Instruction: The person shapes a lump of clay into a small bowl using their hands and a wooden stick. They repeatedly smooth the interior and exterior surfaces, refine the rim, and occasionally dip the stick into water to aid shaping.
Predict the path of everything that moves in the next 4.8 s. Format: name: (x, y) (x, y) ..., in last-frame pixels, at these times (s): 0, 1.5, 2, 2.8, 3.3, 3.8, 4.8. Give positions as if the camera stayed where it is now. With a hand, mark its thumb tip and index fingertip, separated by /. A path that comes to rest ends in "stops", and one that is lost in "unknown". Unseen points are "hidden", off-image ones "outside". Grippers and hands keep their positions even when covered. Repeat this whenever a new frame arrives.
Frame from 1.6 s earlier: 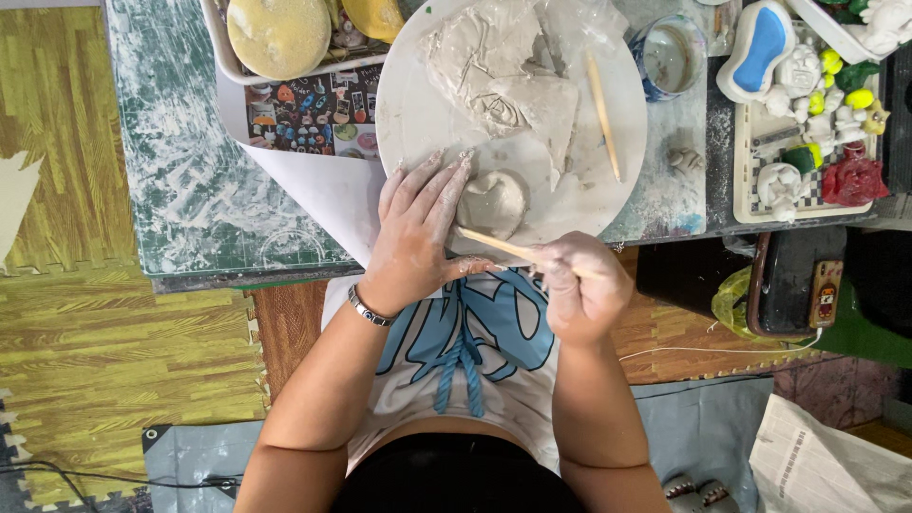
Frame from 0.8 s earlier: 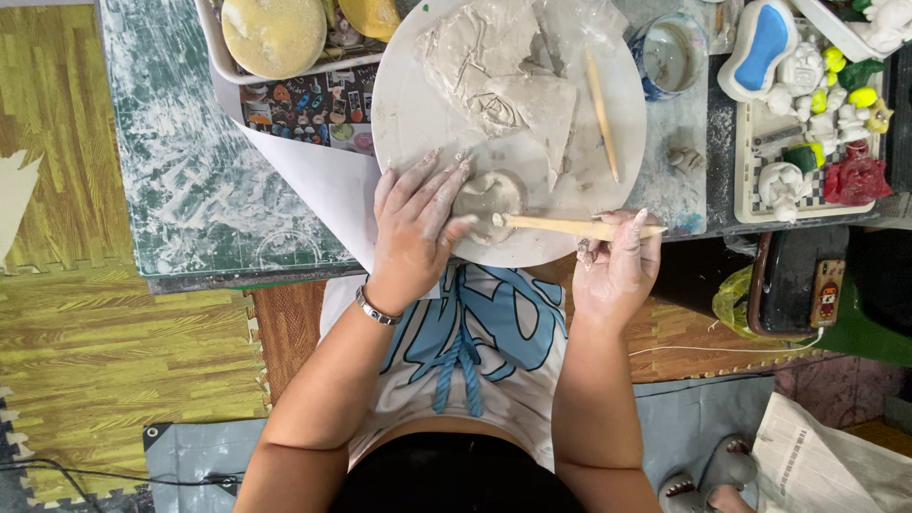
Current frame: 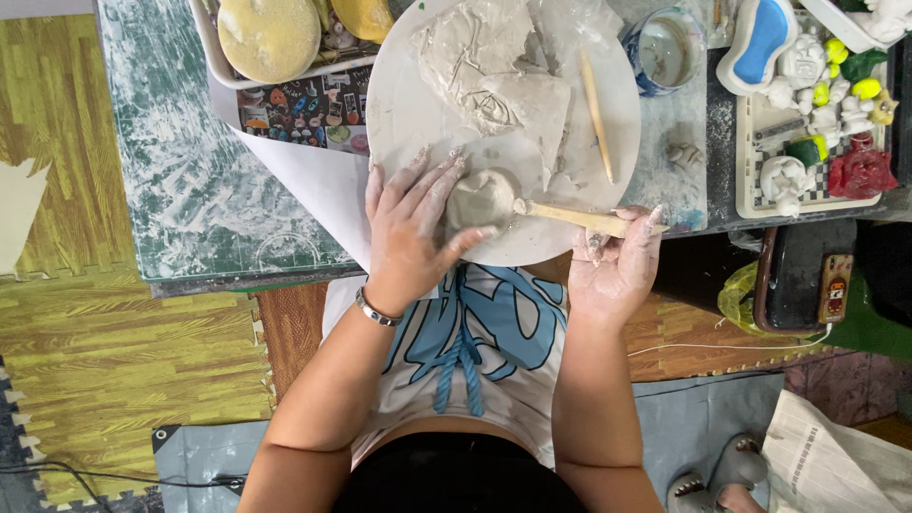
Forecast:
wooden sculpting stick: (587, 219) (524, 197) (524, 227) (583, 229) (582, 245) (556, 240) (515, 246)
left hand: (487, 235)/(457, 164) (437, 177)/(442, 161) (472, 271)/(442, 158) (442, 191)/(447, 169) (450, 220)/(447, 167) stops
right hand: (658, 223)/(624, 220) (492, 227)/(511, 229) (475, 274)/(505, 264) (609, 314)/(585, 279) (647, 291)/(602, 259) (593, 255)/(566, 252) (547, 260)/(522, 256)

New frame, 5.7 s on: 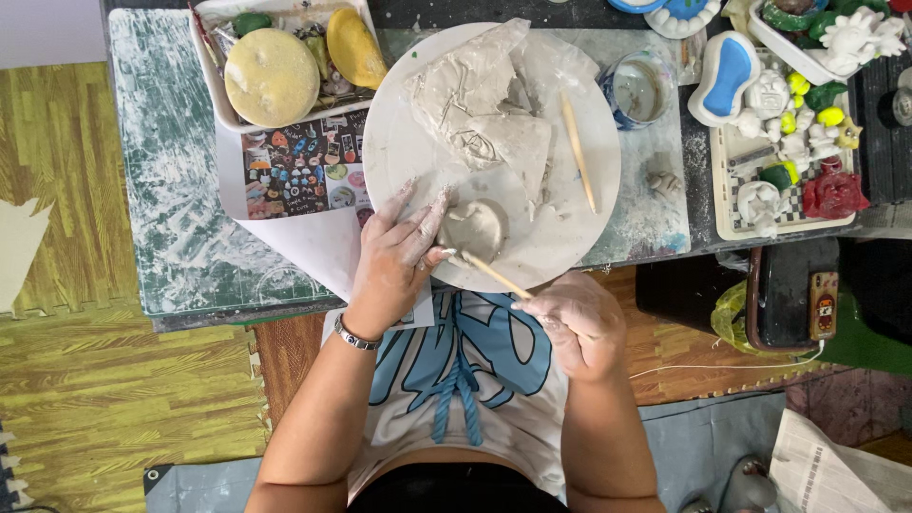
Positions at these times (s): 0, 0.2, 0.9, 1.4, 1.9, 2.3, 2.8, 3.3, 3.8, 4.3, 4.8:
wooden sculpting stick: (516, 291) (530, 270) (515, 300) (568, 272) (558, 275) (557, 277) (565, 271) (551, 232) (560, 209) (554, 177) (527, 188)
left hand: (450, 250)/(444, 195) (450, 251)/(444, 197) (452, 250)/(444, 199) (440, 249)/(441, 196) (439, 252)/(443, 198) (441, 251)/(442, 197) (472, 279)/(444, 197) (448, 275)/(436, 197) (447, 270)/(440, 201) (450, 268)/(440, 200) (462, 259)/(448, 194)
right hand: (538, 305)/(531, 298) (532, 297)/(526, 284) (526, 312)/(526, 312) (609, 275)/(582, 282) (603, 288)/(579, 279) (603, 289)/(579, 280) (617, 286)/(591, 276) (461, 272)/(514, 264) (487, 249)/(532, 231) (493, 208)/(521, 197) (477, 244)/(481, 196)

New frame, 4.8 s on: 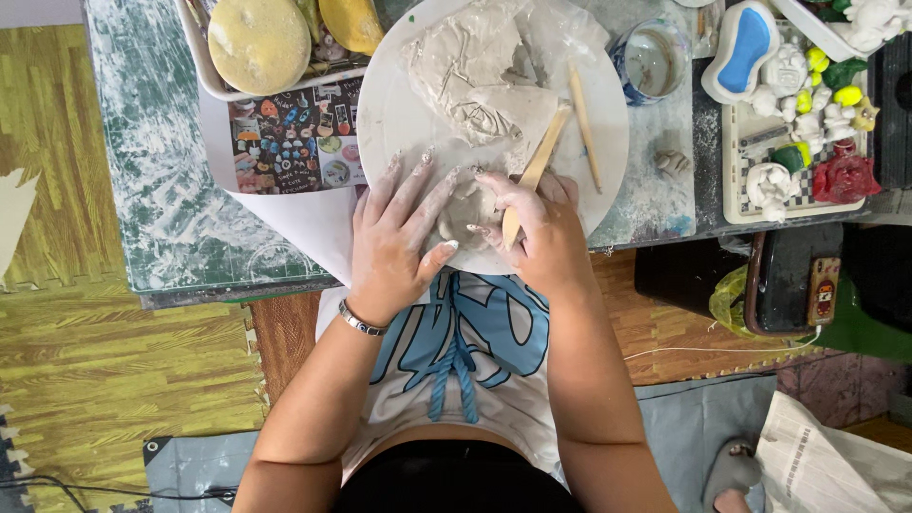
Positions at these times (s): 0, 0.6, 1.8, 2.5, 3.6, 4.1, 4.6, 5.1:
wooden sculpting stick: (533, 174) (528, 183) (599, 243) (522, 251) (522, 283) (532, 283) (514, 271) (515, 257)
left hand: (463, 248)/(449, 180) (461, 252)/(445, 180) (476, 274)/(458, 175) (478, 274)/(436, 173) (480, 280)/(443, 171) (480, 270)/(439, 168) (477, 269)/(436, 173) (481, 281)/(413, 183)
right hand: (479, 232)/(485, 182) (485, 223)/(475, 183) (665, 297)/(624, 256) (520, 267)/(533, 243) (514, 311)/(517, 293) (521, 303)/(520, 289) (515, 301)/(511, 280) (530, 285)/(516, 268)

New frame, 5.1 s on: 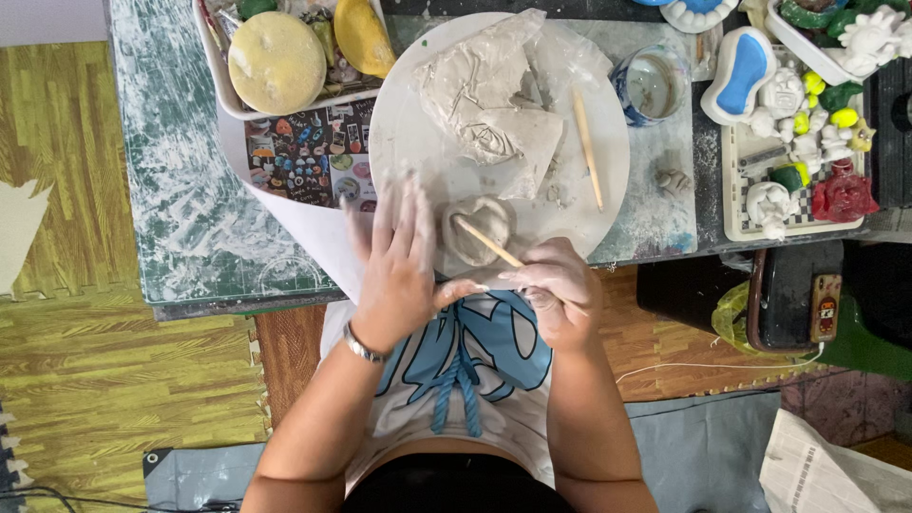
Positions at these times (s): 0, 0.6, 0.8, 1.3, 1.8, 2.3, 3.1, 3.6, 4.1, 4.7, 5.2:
wooden sculpting stick: (516, 262) (518, 260) (521, 263) (525, 285) (492, 290) (535, 276) (526, 286) (561, 275) (552, 284) (564, 279) (577, 267)
small clay bowl: (477, 231) (481, 224) (483, 225) (483, 224) (483, 225) (482, 225) (485, 227) (496, 228) (501, 234) stops
left hand: (483, 285)/(418, 190) (490, 297)/(436, 219) (492, 295)/(448, 218) (501, 307)/(439, 220) (498, 294)/(437, 218) (513, 304)/(437, 218) (504, 291)/(442, 217) (501, 298)/(497, 245) (509, 306)/(456, 217) (500, 298)/(446, 206) (500, 294)/(447, 208)
right hand: (530, 289)/(517, 273) (524, 282)/(515, 269) (526, 282)/(515, 269) (531, 307)/(525, 296) (483, 317)/(485, 305) (545, 292)/(531, 285) (531, 320)/(527, 299) (589, 311)/(574, 290) (578, 297)/(563, 286) (598, 287)/(584, 279) (614, 266)/(603, 262)

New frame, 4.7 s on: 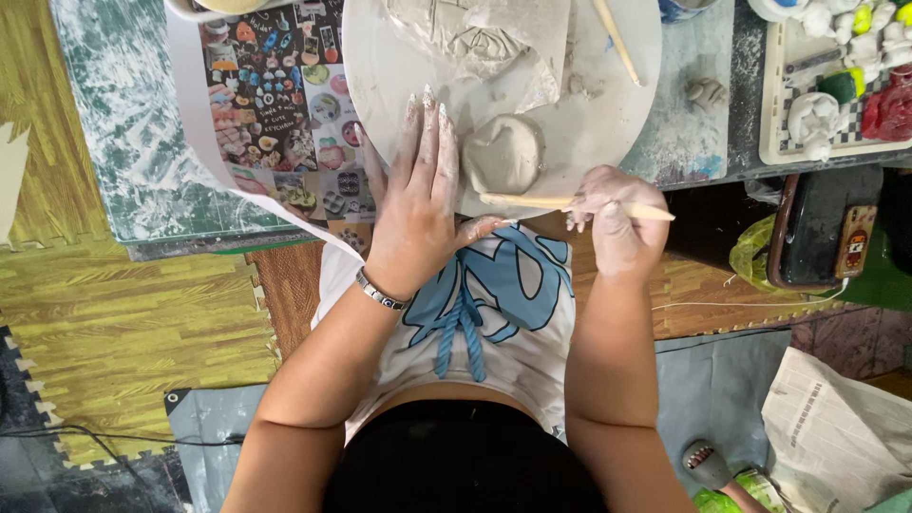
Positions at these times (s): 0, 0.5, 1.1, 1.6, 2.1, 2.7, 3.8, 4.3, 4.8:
wooden sculpting stick: (576, 205) (591, 192) (615, 198) (613, 211) (581, 196) (548, 232) (547, 228) (547, 221) (560, 190)
small clay bowl: (502, 157) (501, 157) (500, 155) (493, 161) (469, 148) (472, 152) (472, 149) (463, 143) (462, 151)
round white turntable: (502, 74) (502, 74) (502, 74) (502, 74) (498, 67) (501, 63) (501, 58) stops
left hand: (503, 228)/(440, 121) (502, 224)/(441, 121) (506, 222)/(441, 117) (493, 228)/(433, 115) (497, 208)/(417, 81) (495, 206)/(410, 97) (454, 139)/(417, 79) (410, 163)/(400, 80) (422, 149)/(407, 91)
right hand: (614, 213)/(599, 205) (634, 189)/(621, 186) (659, 193)/(647, 194) (668, 216)/(649, 208) (598, 216)/(580, 206) (546, 245)/(540, 234) (545, 246)/(543, 232) (553, 253)/(544, 233) (570, 200)/(568, 193)

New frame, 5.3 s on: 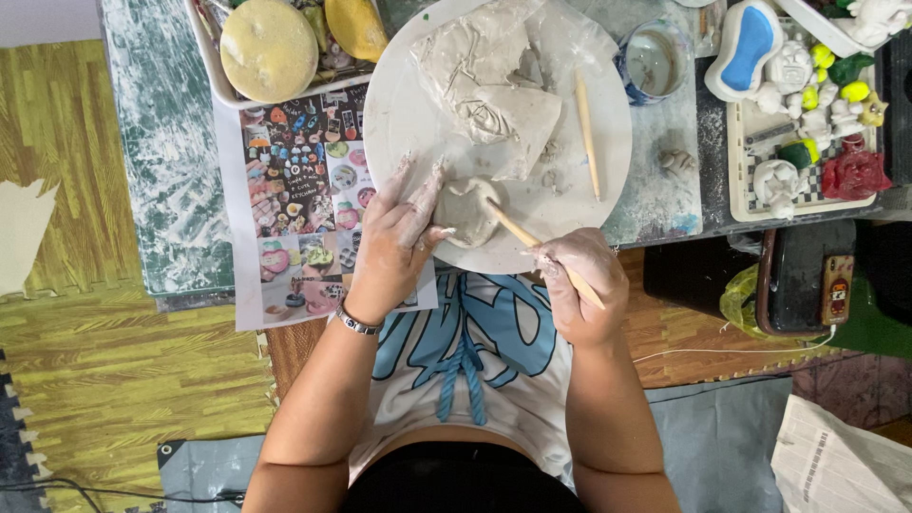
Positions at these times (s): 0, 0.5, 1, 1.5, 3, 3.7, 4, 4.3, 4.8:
wooden sculpting stick: (544, 254) (575, 252) (561, 241) (580, 208) (570, 231) (705, 192) outside outside (656, 168)
small clay bowl: (467, 212) (466, 209) (486, 208) (513, 215) (509, 212) (475, 213) stops
round white turntable: (497, 135) (495, 136) (498, 132) (503, 133) (505, 129) (516, 145) (503, 129) stops
left hand: (448, 231)/(438, 176) (439, 222)/(437, 173) (434, 268)/(438, 183) (472, 294)/(462, 207) (498, 289)/(463, 206) (468, 254)/(434, 185) (480, 260)/(429, 173) (480, 264)/(435, 175) (489, 245)/(424, 152)
right hand: (550, 256)/(548, 251) (596, 271)/(580, 256) (481, 270)/(532, 259) (494, 249)/(554, 226) (493, 235)/(543, 232) (735, 249)/(701, 229) outside outside (714, 178)/(698, 169)

